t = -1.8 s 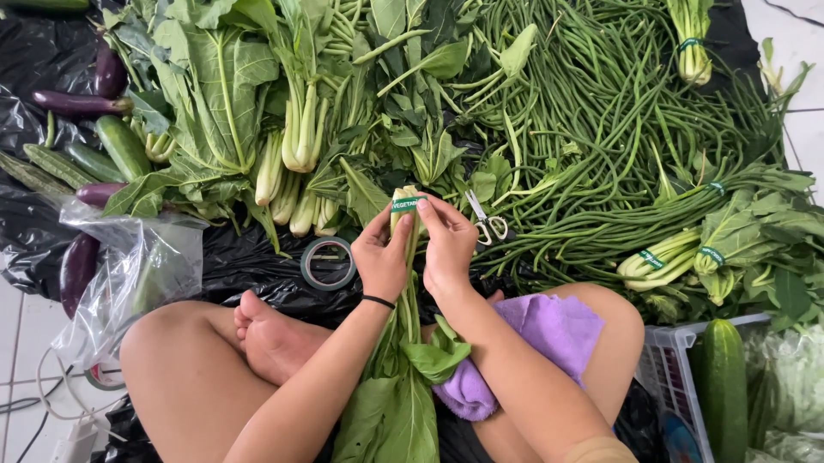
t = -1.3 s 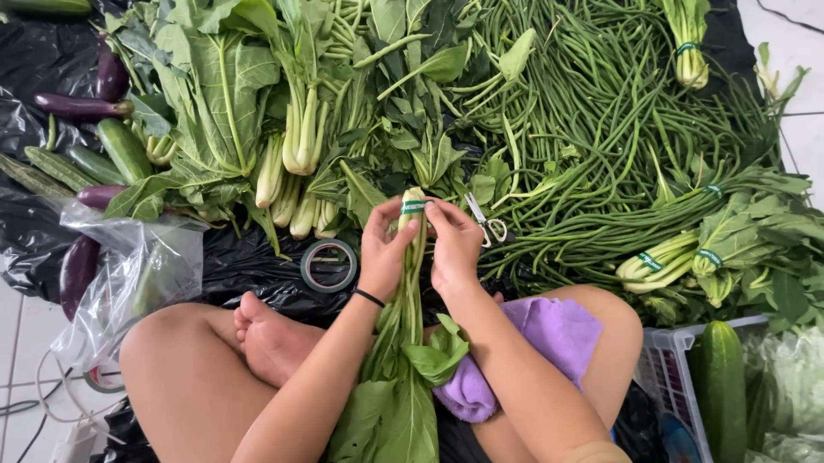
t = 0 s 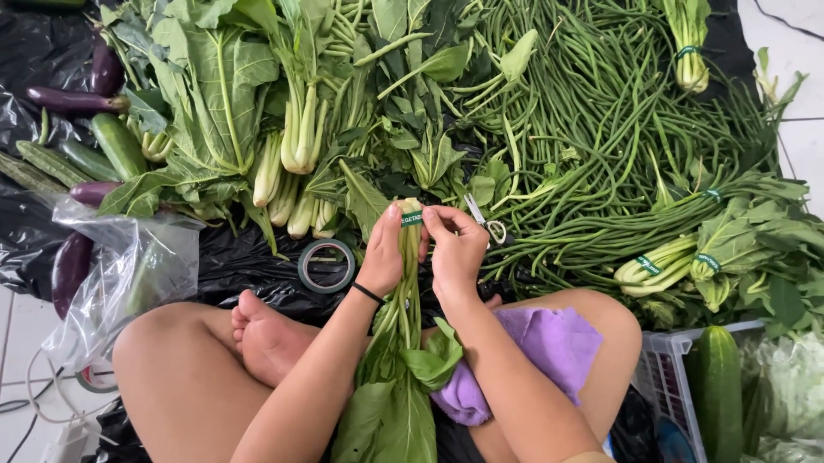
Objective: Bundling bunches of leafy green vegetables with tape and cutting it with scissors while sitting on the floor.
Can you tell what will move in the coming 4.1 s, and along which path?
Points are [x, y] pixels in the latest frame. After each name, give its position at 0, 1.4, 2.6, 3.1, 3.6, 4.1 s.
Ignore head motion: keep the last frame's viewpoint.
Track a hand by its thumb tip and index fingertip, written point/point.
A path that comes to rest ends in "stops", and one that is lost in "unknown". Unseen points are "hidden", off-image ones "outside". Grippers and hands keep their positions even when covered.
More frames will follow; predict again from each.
taped bunch of pale-stemmed leafy greens: [398, 337] [403, 335] [472, 204] [481, 162] [576, 177] outside
left hand: [390, 202]/[428, 221] [379, 207]/[393, 209] [361, 156]/[359, 142] [426, 245]/[412, 223] [431, 247]/[436, 238] [459, 261]/[465, 264]
right hand: [427, 210]/[422, 209] [442, 195]/[431, 197] [439, 219]/[422, 205] [423, 198]/[427, 186] [515, 189]/[529, 173] outside

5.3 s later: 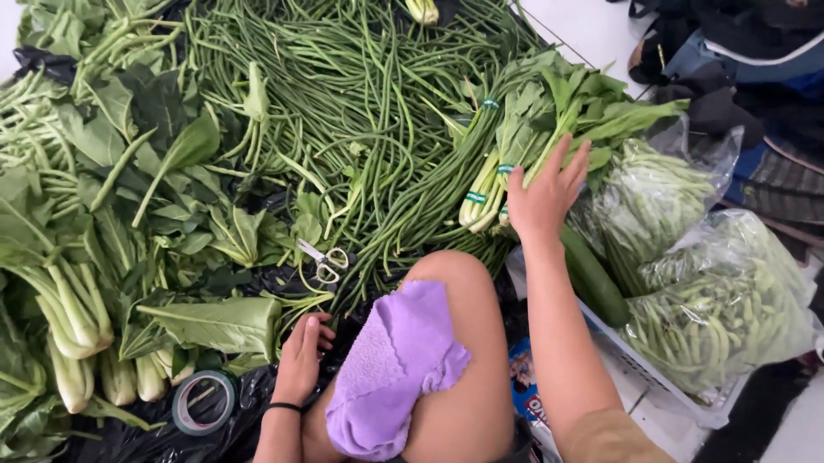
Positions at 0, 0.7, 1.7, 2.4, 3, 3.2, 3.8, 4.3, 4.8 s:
taped bunch of pale-stemmed leafy greens: [564, 135] [552, 171] stops
large loose green leaf: [219, 324] [219, 324] [219, 324] [219, 324] [232, 327] [241, 323] [250, 322] [281, 274] [291, 295]
small leafy green sprig: hidden hidden hidden hidden hidden hidden [136, 353] [186, 421] [281, 378]
left hand: [310, 321]/[330, 320] [329, 338]/[335, 334] [331, 378]/[344, 373] [324, 379]/[334, 375] [251, 355]/[215, 340] [250, 354]/[217, 336] [145, 375]/[101, 361] [67, 407]/[105, 392] [213, 337]/[238, 327]
right hand: [519, 169]/[567, 136] [312, 343]/[303, 324] [336, 444]/[323, 419] [333, 356]/[315, 340] [291, 281]/[287, 270] [270, 285]/[265, 279] [263, 317]/[253, 316] [295, 246]/[290, 255] [285, 300]/[277, 286]

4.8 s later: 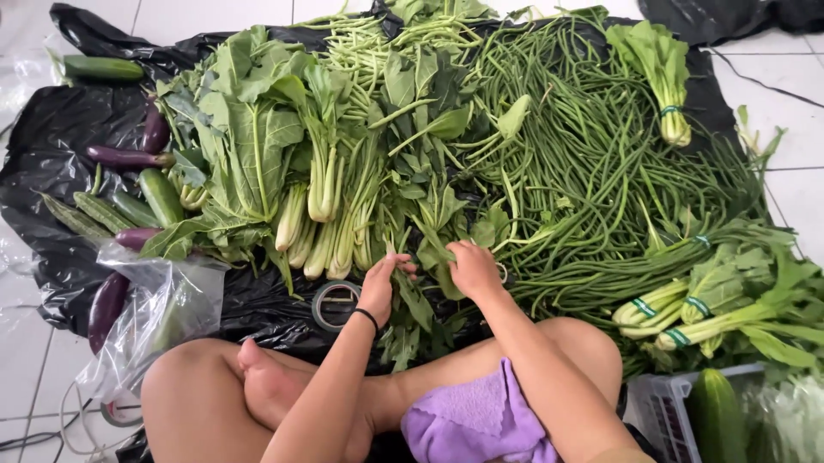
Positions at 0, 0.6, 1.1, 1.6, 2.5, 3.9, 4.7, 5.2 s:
large loose green leaf: [439, 264] [407, 307] [423, 370] [439, 356] [400, 328] [406, 291] [428, 258] [425, 269]
small leafy green sprig: [409, 315] [404, 334] hidden hidden hidden hidden [409, 316] [402, 316]
left hand: [390, 253]/[405, 258] [382, 251]/[396, 244] [369, 263]/[378, 284] [421, 306]/[418, 280] [372, 260]/[385, 267] [390, 252]/[406, 246] [406, 229]/[395, 224] [388, 223]/[383, 218]
right hand: [451, 263]/[449, 250] [427, 309]/[416, 294] [411, 329]/[420, 299] [466, 293]/[461, 289] [521, 230]/[513, 230] [437, 215]/[440, 183] [437, 202]/[454, 184] [400, 246]/[401, 228]

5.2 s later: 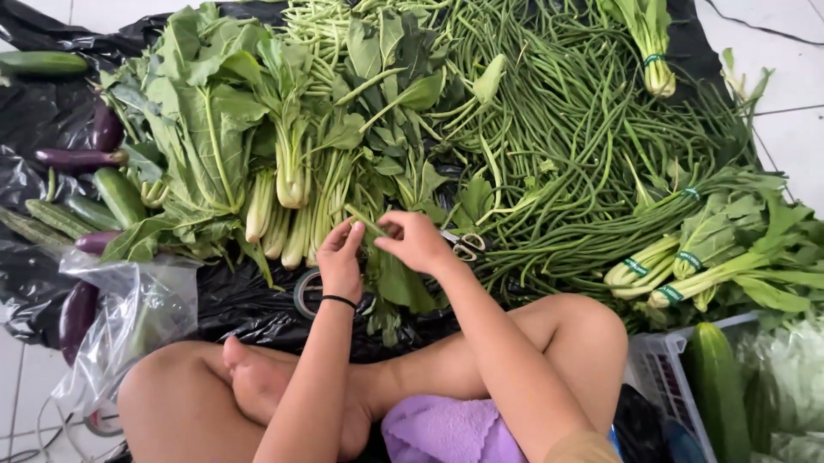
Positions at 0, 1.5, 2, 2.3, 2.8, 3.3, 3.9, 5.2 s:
large loose green leaf: [399, 275] [381, 313] [387, 314] [390, 313] [381, 320] [384, 324] [384, 327] [389, 332]
bunch of dark broad-leaved greens: [397, 109] [397, 109] [397, 109] [397, 109] [397, 109] [390, 113] [461, 114] [388, 142]
small green leaf with stalk: [475, 199] [444, 166] [483, 146] [462, 172] [471, 202] [471, 202] hidden hidden
left hand: [361, 222]/[355, 216] [370, 222]/[351, 228] [367, 226]/[382, 232] [373, 226]/[387, 233] [391, 250]/[388, 232] [377, 232]/[393, 236] [385, 237]/[398, 241] [399, 249]/[405, 252]
right hand: [375, 246]/[376, 225] [468, 176]/[474, 151] [495, 162]/[500, 154] [477, 166]/[481, 170] [348, 224]/[340, 185] [413, 205]/[425, 181] [486, 172]/[483, 183] [562, 162]/[558, 161]

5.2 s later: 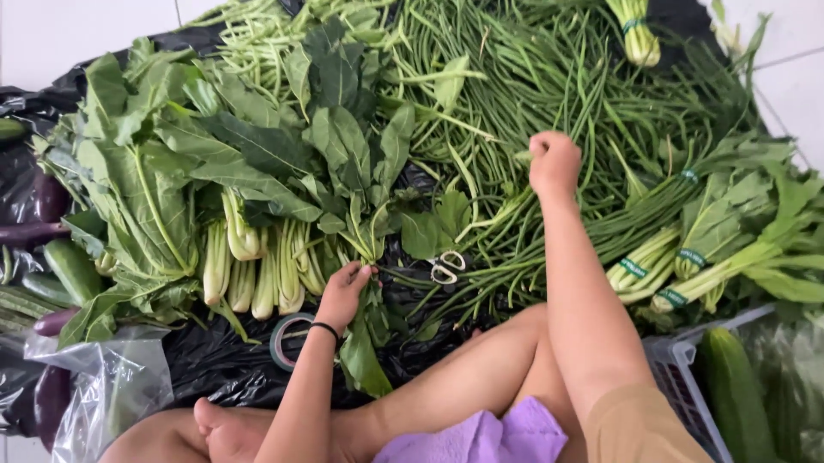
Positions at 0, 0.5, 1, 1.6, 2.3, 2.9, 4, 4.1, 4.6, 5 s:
large loose green leaf: [364, 358] [360, 352] [359, 359] [371, 332] [346, 348] [347, 347] [352, 345] [351, 344] [354, 344] [363, 340]
bunch of dark broad-leaved greens: [328, 161] [328, 161] [328, 161] [328, 161] [318, 165] [302, 177] [310, 173] [307, 170] [309, 169] [340, 148]
left hand: [365, 268]/[374, 269] [362, 266]/[371, 268] [358, 267]/[369, 275] [362, 264]/[365, 255] [343, 268]/[335, 264] [361, 276]/[350, 266] [371, 280]/[337, 251] [369, 279]/[347, 258] [365, 272]/[357, 264] [310, 257]/[321, 251]
right hand: [536, 145]/[533, 144] [568, 165]/[572, 153] [612, 135]/[621, 126] [361, 261]/[365, 243] [350, 253]/[366, 226] [330, 259]/[322, 258] [346, 218]/[352, 203] [353, 204]/[362, 180] [386, 249]/[330, 235] [405, 171]/[403, 138]

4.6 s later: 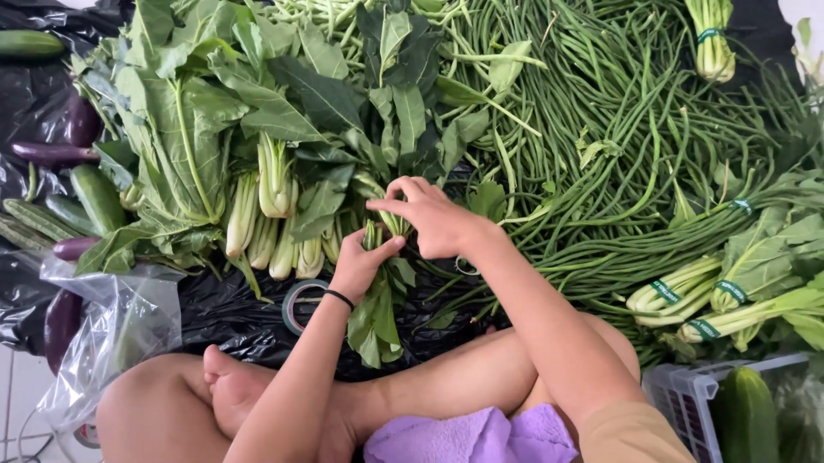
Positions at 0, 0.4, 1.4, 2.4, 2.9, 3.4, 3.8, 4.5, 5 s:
bunch of dark broad-leaved greens: [367, 132] [408, 115] [427, 337] [424, 366] [419, 361] [415, 374] [409, 376] [329, 354] [287, 295]
left hand: [402, 246]/[392, 237] [351, 222]/[363, 218] [363, 246]/[374, 237] [389, 283]/[368, 270] [344, 263]/[347, 238] [326, 262]/[354, 243] [359, 278]/[361, 253] [349, 398]/[272, 329] [247, 211]/[208, 194]
right hand: [429, 227]/[375, 203] [474, 149]/[477, 115] [355, 277]/[386, 204] [396, 252]/[390, 236] [463, 206]/[441, 201] [337, 301]/[331, 266] [351, 274]/[352, 218] [312, 336]/[285, 254] [328, 363]/[301, 164]

